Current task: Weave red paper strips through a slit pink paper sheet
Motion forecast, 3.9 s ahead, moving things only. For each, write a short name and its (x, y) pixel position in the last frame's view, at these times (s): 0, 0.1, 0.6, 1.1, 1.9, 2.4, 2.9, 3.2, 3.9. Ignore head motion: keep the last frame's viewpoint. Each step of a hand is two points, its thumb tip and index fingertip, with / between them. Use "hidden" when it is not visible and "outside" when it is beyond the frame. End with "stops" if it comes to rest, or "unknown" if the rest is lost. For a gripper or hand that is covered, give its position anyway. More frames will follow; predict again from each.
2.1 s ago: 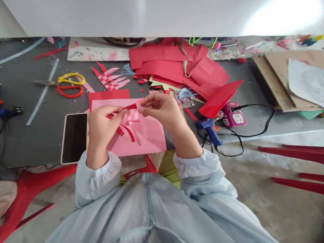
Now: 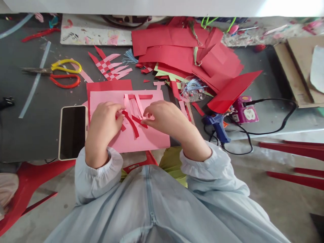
red paper strip: (139, 122) (137, 120) (137, 122) (136, 126) (134, 117) (135, 111) stops
red paper strip: (132, 124) (132, 124) (122, 125) (115, 114) stops
left hand: (120, 114)/(127, 111) (120, 114)/(126, 111) (124, 116)/(123, 122) (122, 121)/(123, 126) (121, 117)/(121, 118) (120, 112)/(124, 111) (130, 126)/(136, 122) (132, 129)/(137, 122) (124, 132)/(135, 128)
right hand: (144, 119)/(145, 118) (142, 122)/(145, 120) (146, 122)/(144, 123) (138, 123)/(138, 125) (142, 118)/(138, 121) (143, 108)/(138, 109) (141, 111)/(135, 110) stops

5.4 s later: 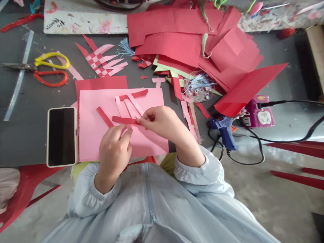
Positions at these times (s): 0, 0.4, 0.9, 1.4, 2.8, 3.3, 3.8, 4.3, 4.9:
red paper strip: (128, 121) (130, 119) (132, 114) (134, 112) (129, 111) (133, 116) (134, 117) (133, 116) (121, 112)
left hand: (122, 136)/(133, 131) (124, 137)/(133, 132) (127, 135)/(135, 128) (128, 135)/(136, 129) (126, 131)/(134, 115) (137, 121)/(132, 115) (135, 119)/(132, 113) (124, 115)/(125, 113) (128, 119)/(127, 117)
right hand: (139, 121)/(147, 128) (142, 116)/(145, 120) (144, 108)/(142, 111) (144, 106)/(143, 108) (145, 110)/(142, 113) (143, 110)/(139, 114) (142, 110)/(139, 114) (142, 110)/(139, 114) (135, 109)/(133, 111)

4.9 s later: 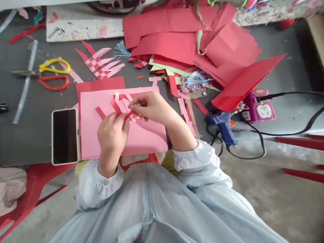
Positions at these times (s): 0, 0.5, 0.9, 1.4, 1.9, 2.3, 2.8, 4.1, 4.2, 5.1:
red paper strip: (119, 111) (114, 108) (120, 109) (120, 108) (119, 109) (115, 110) (122, 116) (114, 109) (118, 108) (127, 107)
left hand: (126, 118)/(125, 116) (124, 118)/(126, 114) (126, 118)/(128, 111) (126, 119)/(128, 115) (127, 119)/(128, 114) (128, 120)/(125, 114) (130, 120)/(125, 115) (124, 120)/(125, 113) (125, 121)/(127, 114) (139, 118)/(130, 117)
right hand: (132, 108)/(130, 110) (140, 118)/(138, 117) (139, 120)/(133, 120) (136, 125)/(136, 119) (132, 120)/(135, 122) (138, 113)/(138, 119) (141, 107)/(138, 112) (133, 125)/(135, 122) (133, 128)/(133, 121) (149, 104)/(147, 107)

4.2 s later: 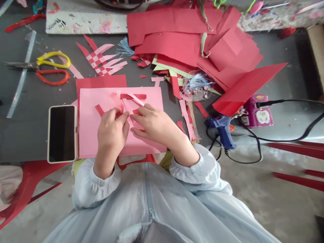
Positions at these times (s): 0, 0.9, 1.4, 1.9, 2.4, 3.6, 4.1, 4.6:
red paper strip: (118, 107) (127, 106) (128, 104) (116, 102) (116, 106) (115, 108) (128, 113) (133, 112)
left hand: (125, 120)/(127, 113) (139, 118)/(130, 116) (135, 112)/(132, 116) (124, 111)/(123, 116) (128, 113)/(124, 119) (125, 116)/(124, 121) (128, 119)/(125, 120) (133, 115)/(126, 118)
right hand: (133, 128)/(133, 121) (151, 104)/(148, 107) (148, 104)/(146, 103) (144, 112)/(139, 116) (136, 116)/(137, 123) (138, 119)/(139, 123) (144, 107)/(144, 113) (147, 104)/(146, 109)

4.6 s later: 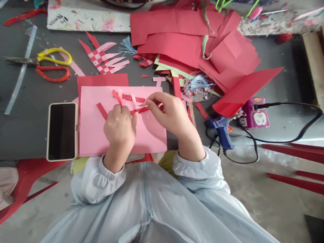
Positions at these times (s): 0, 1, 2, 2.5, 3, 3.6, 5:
red paper strip: (134, 111) (130, 113) (131, 114) (132, 109) (132, 109) (130, 107) (121, 103)
left hand: (134, 114)/(127, 117) (110, 124)/(121, 130) (109, 127)/(120, 125) (117, 126)/(127, 126) (118, 125)/(127, 120) (120, 124)/(127, 115) (120, 125)/(127, 115)
right hand: (149, 103)/(147, 108) (144, 108)/(145, 117) (143, 108)/(142, 106) (145, 106)/(141, 105) (145, 106)/(142, 104) (139, 101)/(137, 95) (137, 114)/(138, 119)

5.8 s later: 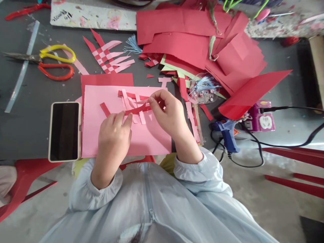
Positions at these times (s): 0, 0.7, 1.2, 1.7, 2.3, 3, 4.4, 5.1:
left hand: (127, 126)/(132, 116) (130, 125)/(136, 114) (123, 128)/(131, 120) (120, 127)/(126, 118) (124, 129)/(130, 119) (124, 129)/(133, 120) (134, 131)/(144, 123) (134, 134)/(141, 126)
right hand: (151, 100)/(151, 104) (147, 101)/(148, 104) (147, 101)/(148, 104) (149, 100)/(150, 105) (144, 111)/(143, 114) (141, 118)/(141, 124) (151, 112)/(147, 108) (148, 107)/(150, 107)

